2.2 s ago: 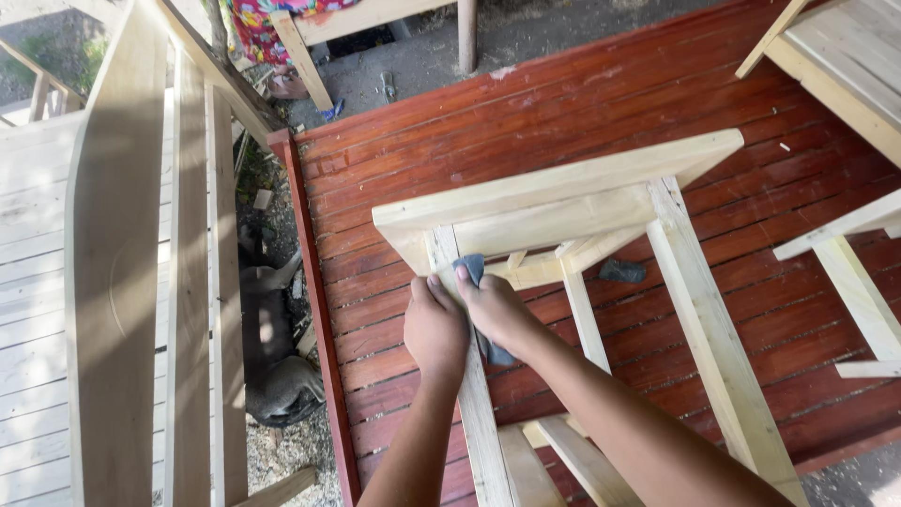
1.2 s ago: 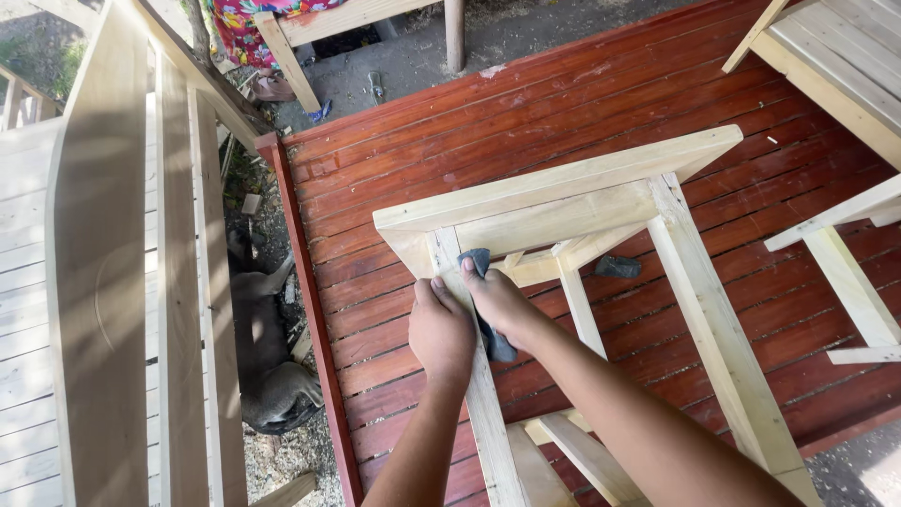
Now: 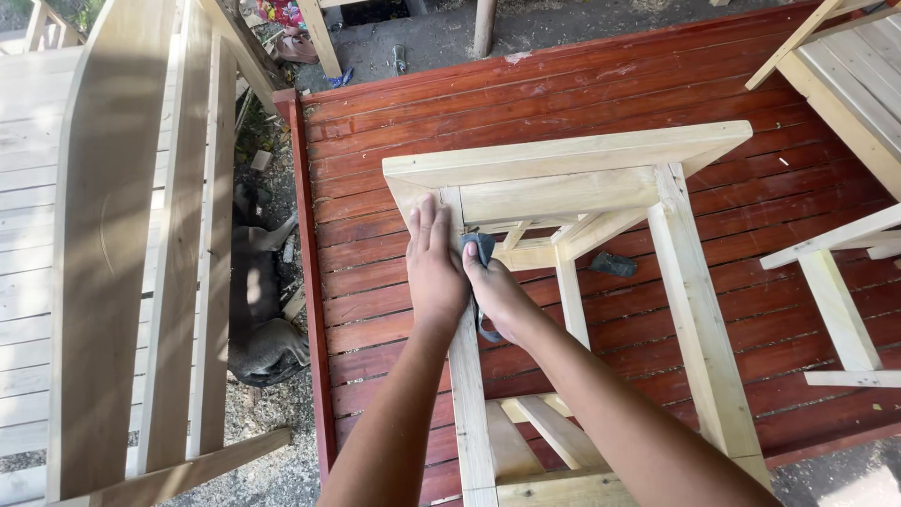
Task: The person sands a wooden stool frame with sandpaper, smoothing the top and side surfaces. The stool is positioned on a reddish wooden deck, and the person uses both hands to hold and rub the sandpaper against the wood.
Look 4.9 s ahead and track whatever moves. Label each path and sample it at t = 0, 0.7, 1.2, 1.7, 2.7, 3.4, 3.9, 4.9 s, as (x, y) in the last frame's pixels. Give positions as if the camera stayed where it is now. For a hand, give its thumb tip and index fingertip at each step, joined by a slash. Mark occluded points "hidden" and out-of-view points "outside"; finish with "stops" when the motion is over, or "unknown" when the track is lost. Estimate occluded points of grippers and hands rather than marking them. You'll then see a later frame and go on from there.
gray sandpaper sheet with yellow backing: (479, 272) (474, 266) (469, 265) (478, 321) (471, 332) (475, 277) (484, 292) (483, 313)
left hand: (450, 239)/(440, 203) (451, 282)/(447, 241) (444, 283)/(441, 243) (435, 284)/(435, 245) (437, 284)/(439, 247) (449, 274)/(449, 239) stops
right hand: (466, 238)/(453, 249) (465, 238)/(447, 252) (468, 250)/(440, 262) (480, 307)/(463, 335) (463, 302)/(446, 312) (471, 271)/(457, 295) (477, 277)/(464, 293) (475, 291)/(461, 292)

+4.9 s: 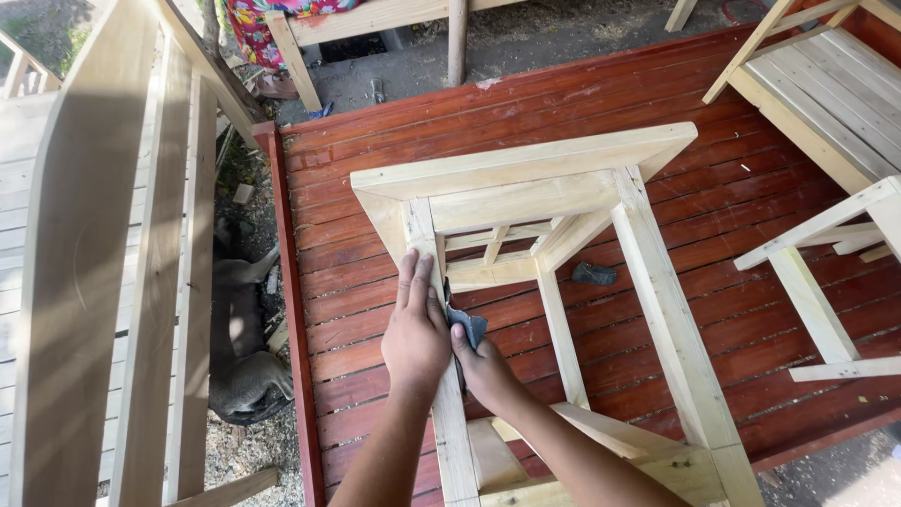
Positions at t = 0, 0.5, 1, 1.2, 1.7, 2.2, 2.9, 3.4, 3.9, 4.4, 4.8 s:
gray sandpaper sheet with yellow backing: (465, 332) (469, 335) (465, 328) (455, 283) (458, 304) (470, 337) (455, 275) (454, 289) (470, 350) (472, 370) (459, 311)
right hand: (454, 311)/(442, 314) (457, 311)/(445, 310) (456, 313)/(442, 324) (448, 287)/(436, 314) (448, 293)/(441, 321) (460, 310)/(442, 310) (449, 273)/(436, 300) (449, 287)/(441, 319) (460, 324)/(446, 347) (465, 334)/(448, 337) (459, 294)/(436, 295)

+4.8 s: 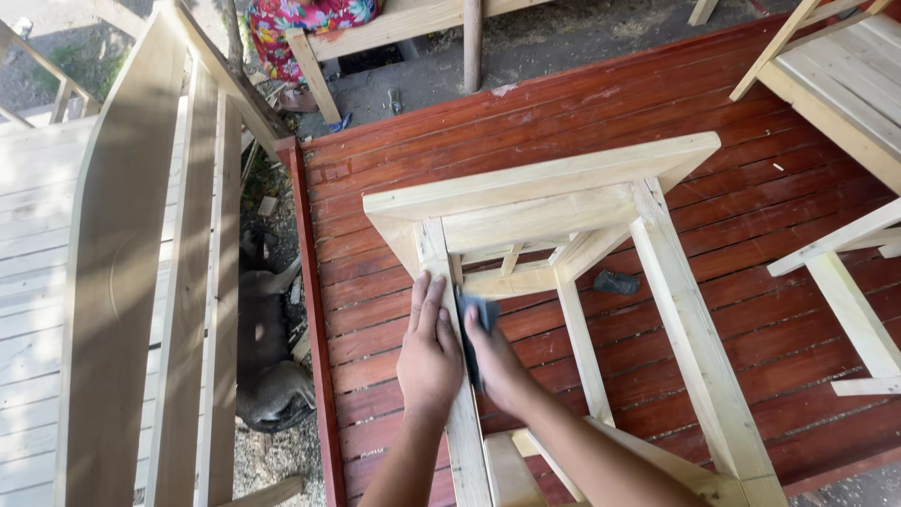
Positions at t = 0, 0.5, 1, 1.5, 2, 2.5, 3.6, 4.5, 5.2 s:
gray sandpaper sheet with yellow backing: (476, 324) (478, 367) (493, 390) (495, 401) (489, 392) (487, 356) (491, 392) (475, 382) (478, 367)
right hand: (475, 307)/(452, 307) (472, 362)/(462, 359) (496, 379)/(479, 379) (482, 382)/(469, 401) (477, 378)/(483, 410) (482, 362)/(482, 392) (486, 367)/(467, 386) (461, 366)/(453, 359) (465, 363)/(467, 377)

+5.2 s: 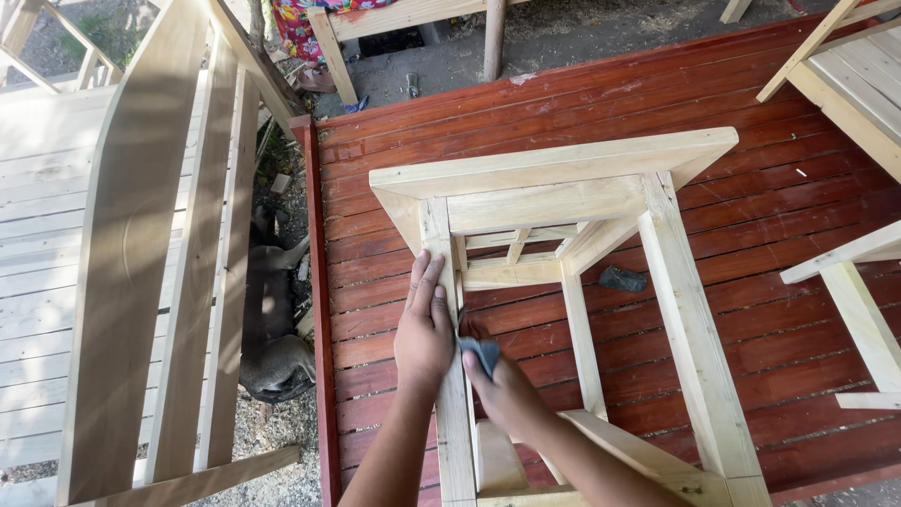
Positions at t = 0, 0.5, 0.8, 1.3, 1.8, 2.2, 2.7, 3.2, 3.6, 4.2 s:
gray sandpaper sheet with yellow backing: (479, 353) (484, 369) (476, 300) (481, 332) (481, 329) (470, 298) (462, 280) (465, 278) (485, 305) (322, 284)
left hand: (436, 288)/(441, 256) (439, 289)/(442, 257) (439, 292)/(443, 260) (439, 293)/(442, 260) (440, 295)/(440, 261) (436, 294)/(436, 259) (435, 295)/(433, 260) (435, 295)/(435, 261) (445, 316)/(403, 279) (371, 310)/(362, 257)
right hand: (465, 349)/(467, 363) (470, 345)/(467, 374) (472, 303)/(466, 329) (474, 305)/(459, 328) (465, 294)/(457, 310) (452, 278)/(459, 309) (442, 257)/(453, 293) (443, 248)/(456, 280) (500, 264)/(484, 277) (497, 274)/(503, 214)

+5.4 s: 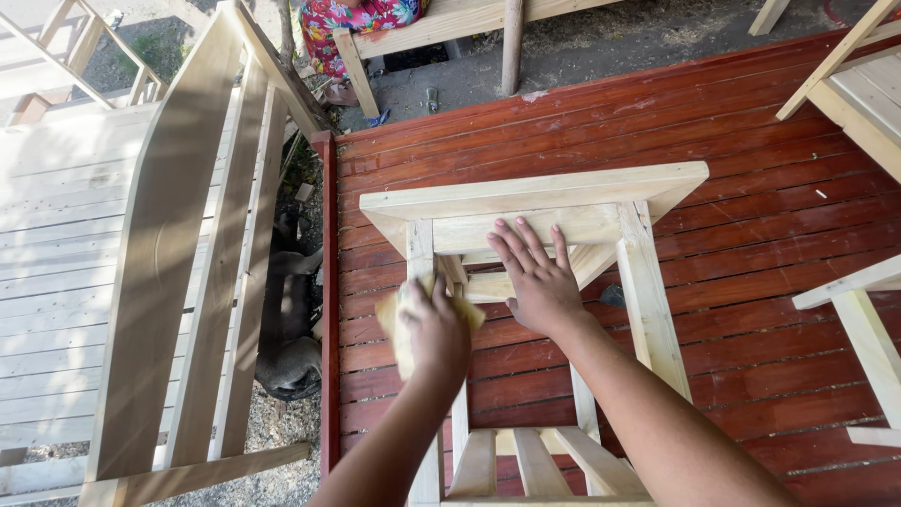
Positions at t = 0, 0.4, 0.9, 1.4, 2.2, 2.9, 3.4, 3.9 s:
gray sandpaper sheet with yellow backing: (420, 321) (435, 310) (419, 310) (417, 315) (406, 332) (398, 359) (404, 333) (408, 321)
left hand: (450, 325)/(437, 296) (455, 328)/(445, 302) (449, 320)/(438, 295) (449, 321)/(433, 295) (443, 340)/(424, 306) (443, 340)/(424, 307) (442, 334)/(423, 304) (437, 333)/(419, 300)
right hand: (508, 302)/(493, 234) (480, 278)/(496, 233) (475, 255)/(430, 246) (471, 244)/(423, 240) (459, 247)/(416, 238) stops

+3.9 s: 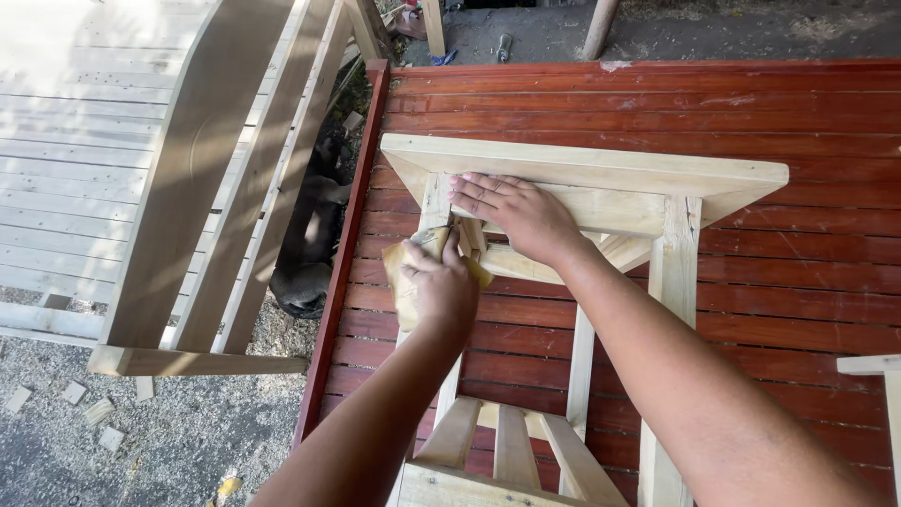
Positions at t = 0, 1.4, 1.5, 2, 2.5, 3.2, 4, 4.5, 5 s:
gray sandpaper sheet with yellow backing: (425, 273) (403, 317) (408, 304) (428, 253) (425, 247) (427, 253) (422, 270) (416, 290) (403, 246)
left hand: (452, 292)/(441, 254) (438, 324)/(435, 285) (439, 321)/(436, 283) (454, 278)/(443, 249) (457, 260)/(440, 241) (463, 267)/(444, 255) (459, 278)/(448, 245) (435, 299)/(422, 281) (402, 250)/(393, 249)
right hand: (500, 211)/(450, 194) (510, 214)/(447, 198) (511, 213)/(446, 198) (510, 218)/(450, 202) (512, 221)/(451, 200) (512, 222)/(452, 202) (513, 218)/(451, 201) (513, 213)/(450, 201) (485, 244)/(466, 206)

